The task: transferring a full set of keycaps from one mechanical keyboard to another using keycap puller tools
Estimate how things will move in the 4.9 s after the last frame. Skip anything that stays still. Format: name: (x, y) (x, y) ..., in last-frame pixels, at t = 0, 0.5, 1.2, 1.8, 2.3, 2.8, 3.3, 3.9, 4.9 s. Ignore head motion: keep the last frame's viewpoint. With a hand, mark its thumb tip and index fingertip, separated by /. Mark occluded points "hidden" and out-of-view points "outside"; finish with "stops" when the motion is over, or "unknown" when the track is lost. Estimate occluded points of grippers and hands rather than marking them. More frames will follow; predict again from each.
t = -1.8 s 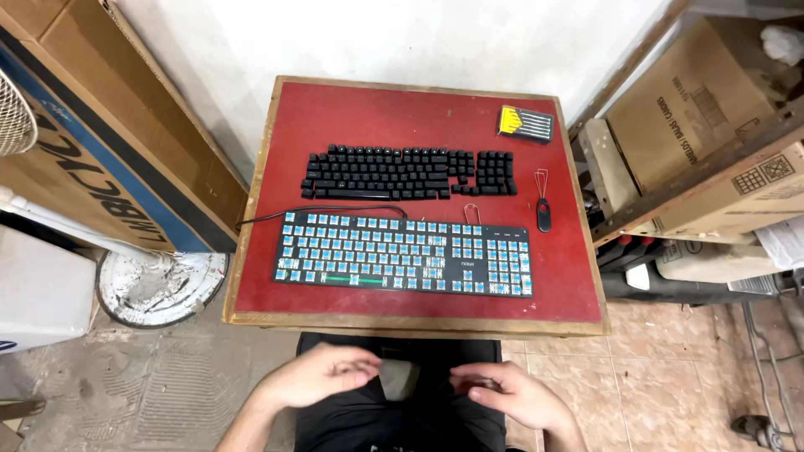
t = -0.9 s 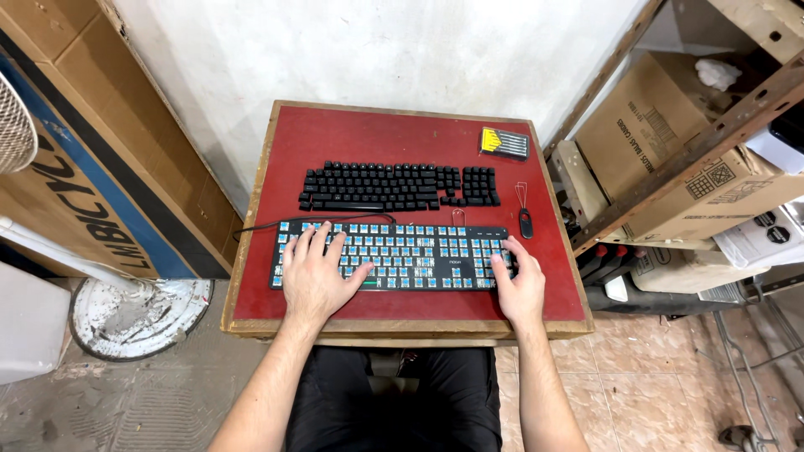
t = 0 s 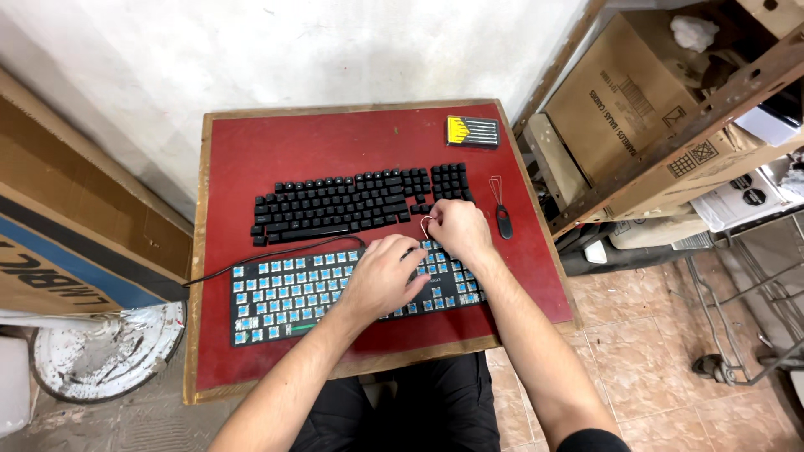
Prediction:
small U-shaped metal puller: (427, 226) (504, 160) (497, 164) stops
long black Enter keycap: (467, 195) (467, 195) (474, 199) (479, 212) (496, 269) (495, 285) (498, 286) stops
left hand: (423, 276)/(423, 254) (423, 278)/(424, 257) (424, 279)/(427, 258) (423, 277)/(423, 256) (464, 309)/(465, 269) stops
right hand: (434, 225)/(435, 219) (509, 161)/(510, 157) (476, 206)/(472, 203) (478, 218)/(480, 213) (498, 276)/(499, 262) (496, 292)/(498, 285) (499, 291)/(500, 285) (497, 289)/(497, 281) (499, 301)/(498, 283)

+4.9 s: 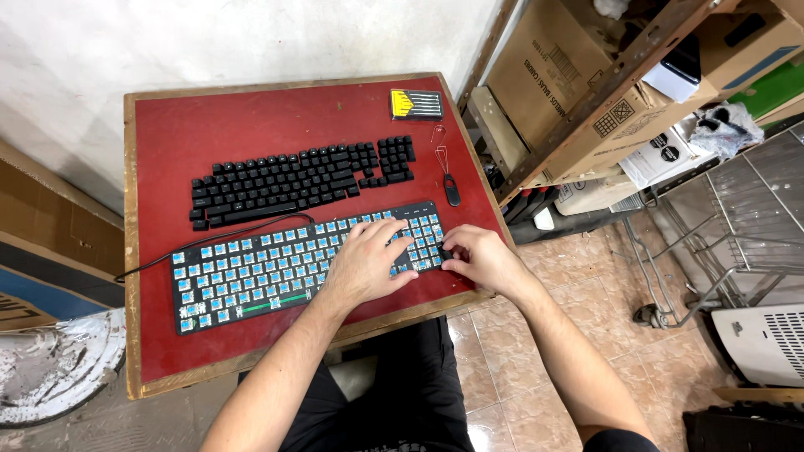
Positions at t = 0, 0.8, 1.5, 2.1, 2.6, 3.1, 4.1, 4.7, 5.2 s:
left hand: (413, 274)/(411, 241) (412, 274)/(411, 241) (413, 275)/(410, 243) (416, 273)/(411, 239) (413, 284)/(410, 246) (391, 287)/(383, 249) (352, 283)/(335, 248) (288, 266)/(265, 244) (270, 260)/(249, 237)
right hand: (447, 266)/(444, 249) (443, 264)/(445, 250) (444, 267)/(443, 255) (446, 263)/(445, 253) (448, 265)/(444, 259) (443, 269)/(443, 245) (452, 254)/(458, 228) (417, 210)/(416, 197) (415, 200)/(413, 195)

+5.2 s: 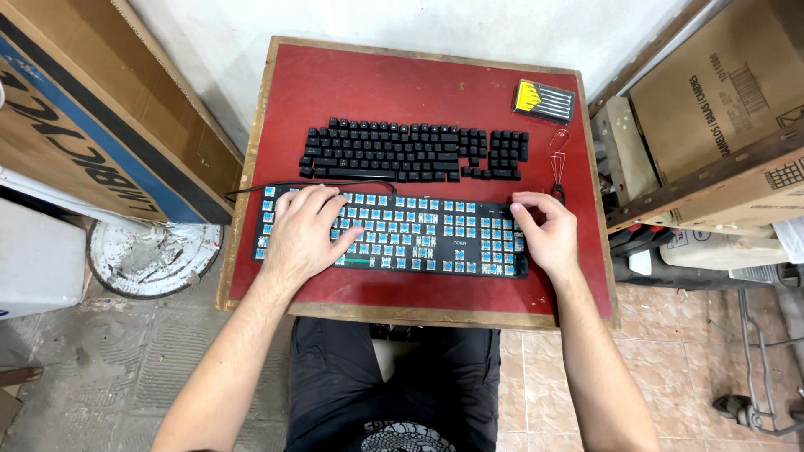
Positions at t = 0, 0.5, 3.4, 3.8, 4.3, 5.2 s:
left hand: (358, 227)/(345, 199) (267, 239)/(320, 204) (286, 332)/(295, 368) (342, 298)/(323, 290) (394, 242)/(395, 236) (432, 259)/(420, 217)
right hand: (516, 206)/(515, 200) (602, 279)/(563, 226) (479, 344)/(464, 350) (458, 311)/(464, 313) (486, 251)/(485, 243) (509, 234)/(523, 208)

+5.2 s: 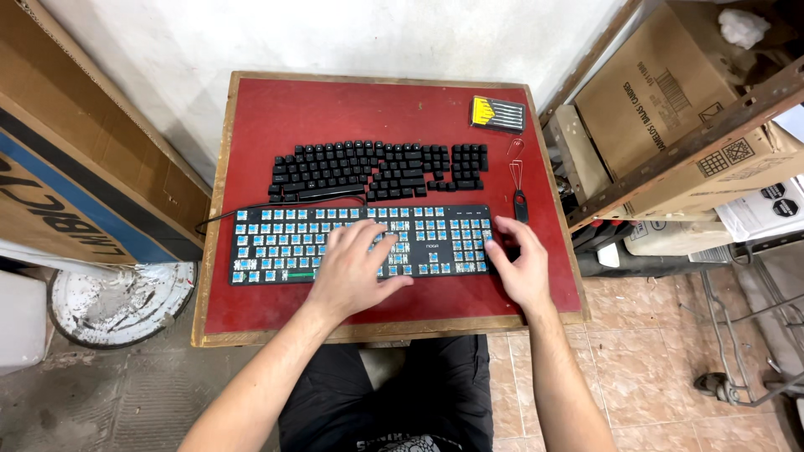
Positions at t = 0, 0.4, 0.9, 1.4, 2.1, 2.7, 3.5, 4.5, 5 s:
wide black zero keycap: (465, 185) (465, 185) (467, 185) (466, 196) (465, 268) stops
small square black keycap: (479, 185) (479, 185) (479, 185) (479, 185) (479, 185) (479, 185) (479, 185) (489, 192) (488, 245)
left hand: (410, 276)/(394, 235) (442, 270)/(438, 226) (439, 271)/(434, 229) stops
right hand: (485, 243)/(495, 216) (483, 186)/(480, 179) (470, 188)/(465, 183) (471, 200)/(469, 192) (468, 271)/(468, 268) (475, 273)/(472, 271) (478, 266)/(468, 262) (493, 198)/(491, 193) (492, 252)/(491, 243)

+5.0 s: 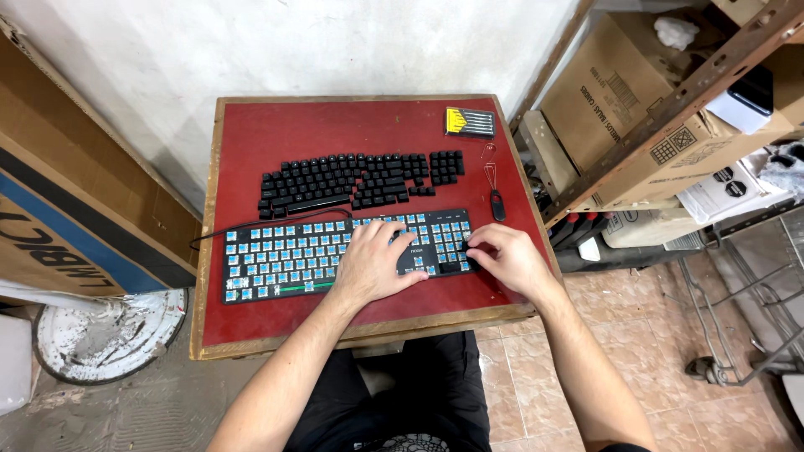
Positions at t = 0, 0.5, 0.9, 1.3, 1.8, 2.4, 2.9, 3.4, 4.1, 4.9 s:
small square black keycap: (467, 246) (466, 263) stops
long black plus keycap: (460, 166) (460, 166) (460, 166) (460, 166) (460, 166) (460, 166) (460, 166) (462, 171) (471, 202) (471, 237)
right hand: (471, 251)/(469, 243) (471, 269)/(469, 265) (471, 273)/(470, 268) (466, 270)/(467, 266) (462, 264)/(467, 264) (465, 260)/(467, 259) (474, 207)/(472, 197) (469, 184)/(466, 172) (476, 210)/(470, 195) (478, 245)/(472, 237)

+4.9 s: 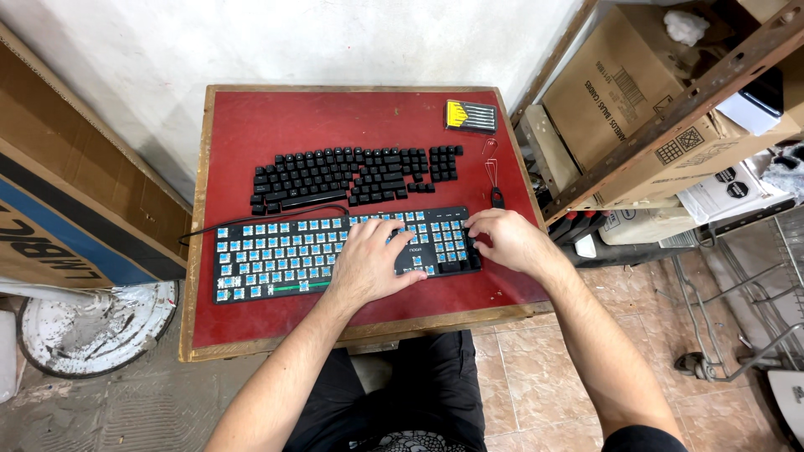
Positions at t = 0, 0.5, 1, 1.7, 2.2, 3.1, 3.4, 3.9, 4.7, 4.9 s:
small square black keycap: (454, 176) (454, 176) (454, 176) (454, 176) (457, 188) (465, 240) (466, 255) stops
right hand: (478, 245)/(472, 236) (480, 243)/(472, 239) (492, 245)/(474, 237) (468, 201)/(461, 197) (463, 190)/(459, 182) (471, 244)/(469, 238) (473, 260)/(471, 256) (472, 260)/(470, 260) (472, 253)/(463, 249) (465, 225)/(457, 215)

